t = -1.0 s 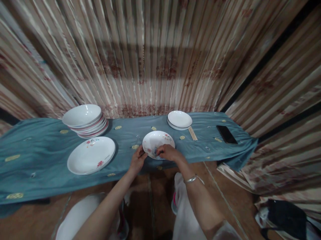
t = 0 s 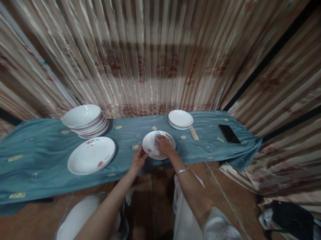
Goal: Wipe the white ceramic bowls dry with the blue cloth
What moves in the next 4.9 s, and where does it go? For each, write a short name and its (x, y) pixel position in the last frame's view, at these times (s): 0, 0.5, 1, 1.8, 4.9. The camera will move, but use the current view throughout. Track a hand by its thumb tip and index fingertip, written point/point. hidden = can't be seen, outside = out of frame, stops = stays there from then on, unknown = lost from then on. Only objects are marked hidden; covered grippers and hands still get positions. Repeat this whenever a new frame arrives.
light blue cloth: (156, 142) (150, 150) (160, 153) (176, 158) (161, 142)
shallow white floral bowl: (159, 145) (159, 144) (158, 144) (157, 143) (181, 118)
left hand: (149, 153)/(147, 145) (150, 153)/(147, 144) (150, 153)/(147, 144) (149, 149)/(144, 143) (151, 132)/(148, 128)
right hand: (157, 143)/(154, 140) (156, 154)/(148, 155) (170, 145)/(168, 147) (171, 147)/(172, 153) (159, 134)/(157, 135)

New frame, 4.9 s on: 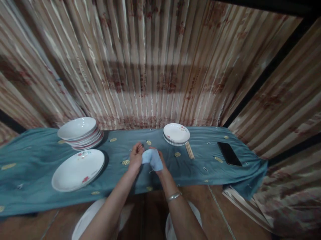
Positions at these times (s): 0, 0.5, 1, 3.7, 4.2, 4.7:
light blue cloth: (152, 159) (117, 182) (107, 185) hidden (160, 163) hidden
shallow white floral bowl: (78, 169) (78, 169) (76, 171) (101, 158) (136, 153) (141, 158)
left hand: (143, 147)/(141, 143) (76, 170)/(67, 162) unknown
right hand: (150, 150)/(149, 150) (109, 173)/(110, 164) (100, 173)/(102, 161) unknown

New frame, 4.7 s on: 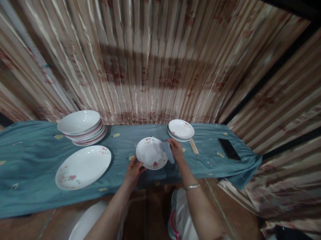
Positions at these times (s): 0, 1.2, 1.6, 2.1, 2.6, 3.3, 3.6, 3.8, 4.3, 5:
light blue cloth: hidden (148, 141) (137, 150) (147, 160) (160, 151) (147, 142) (141, 152) (143, 157) (158, 156) (151, 144)

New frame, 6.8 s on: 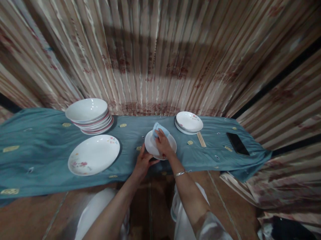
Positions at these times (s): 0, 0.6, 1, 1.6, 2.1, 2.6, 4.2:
light blue cloth: (160, 130) (147, 144) (157, 153) (157, 154) (169, 150) (164, 134) (170, 139)
right hand: (156, 138)/(154, 130) (150, 149)/(145, 149) (158, 158)/(155, 158) (158, 160)/(154, 158) (171, 154)/(168, 156) (165, 141)/(162, 136) (169, 145)/(167, 144)

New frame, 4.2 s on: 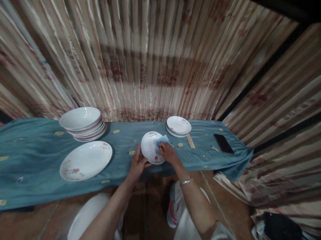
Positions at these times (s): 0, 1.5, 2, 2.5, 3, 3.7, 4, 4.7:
light blue cloth: (161, 143) (173, 155) (165, 156) (158, 155) (168, 149) (180, 136) (155, 133) (153, 127)
shallow white floral bowl: (154, 147) (150, 150) (152, 149) (152, 149) (151, 150) (156, 143) (154, 144) (146, 144)
left hand: (149, 157)/(140, 144) (145, 159)/(137, 147) (162, 156)/(160, 151) (156, 155)/(154, 150) (156, 160)/(154, 154) (154, 146)/(152, 146) (148, 144)/(146, 143) (137, 140)/(140, 141)
right hand: (161, 148)/(158, 147) (180, 149)/(178, 150) (166, 150)/(163, 148) (165, 147)/(165, 143) (169, 146)/(168, 147) (183, 135)/(179, 133) (154, 145)/(154, 132) (156, 134)/(155, 126)

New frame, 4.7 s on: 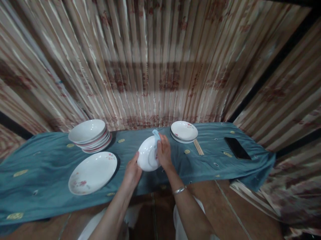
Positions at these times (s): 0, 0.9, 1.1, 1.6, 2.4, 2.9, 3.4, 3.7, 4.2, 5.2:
light blue cloth: (156, 135) (150, 154) (146, 153) (154, 149) (142, 153) (153, 139) (163, 144) (163, 149) (161, 149) (145, 166)
left hand: (140, 151)/(144, 150) (133, 155)/(138, 151) (135, 154)/(140, 149) (136, 153)/(140, 149) (139, 153)/(141, 151) (143, 151)/(146, 150) (139, 152)/(142, 149) (136, 152)/(140, 148) (136, 156)/(140, 152) (136, 157)/(141, 152)
right hand: (160, 142)/(158, 134) (147, 166)/(148, 153) (143, 165)/(144, 152) (151, 158)/(153, 145) (143, 163)/(139, 151) (156, 144)/(156, 135) (166, 143)/(164, 138) (165, 148)/(163, 143) (163, 150)/(162, 145) (150, 174)/(145, 162)

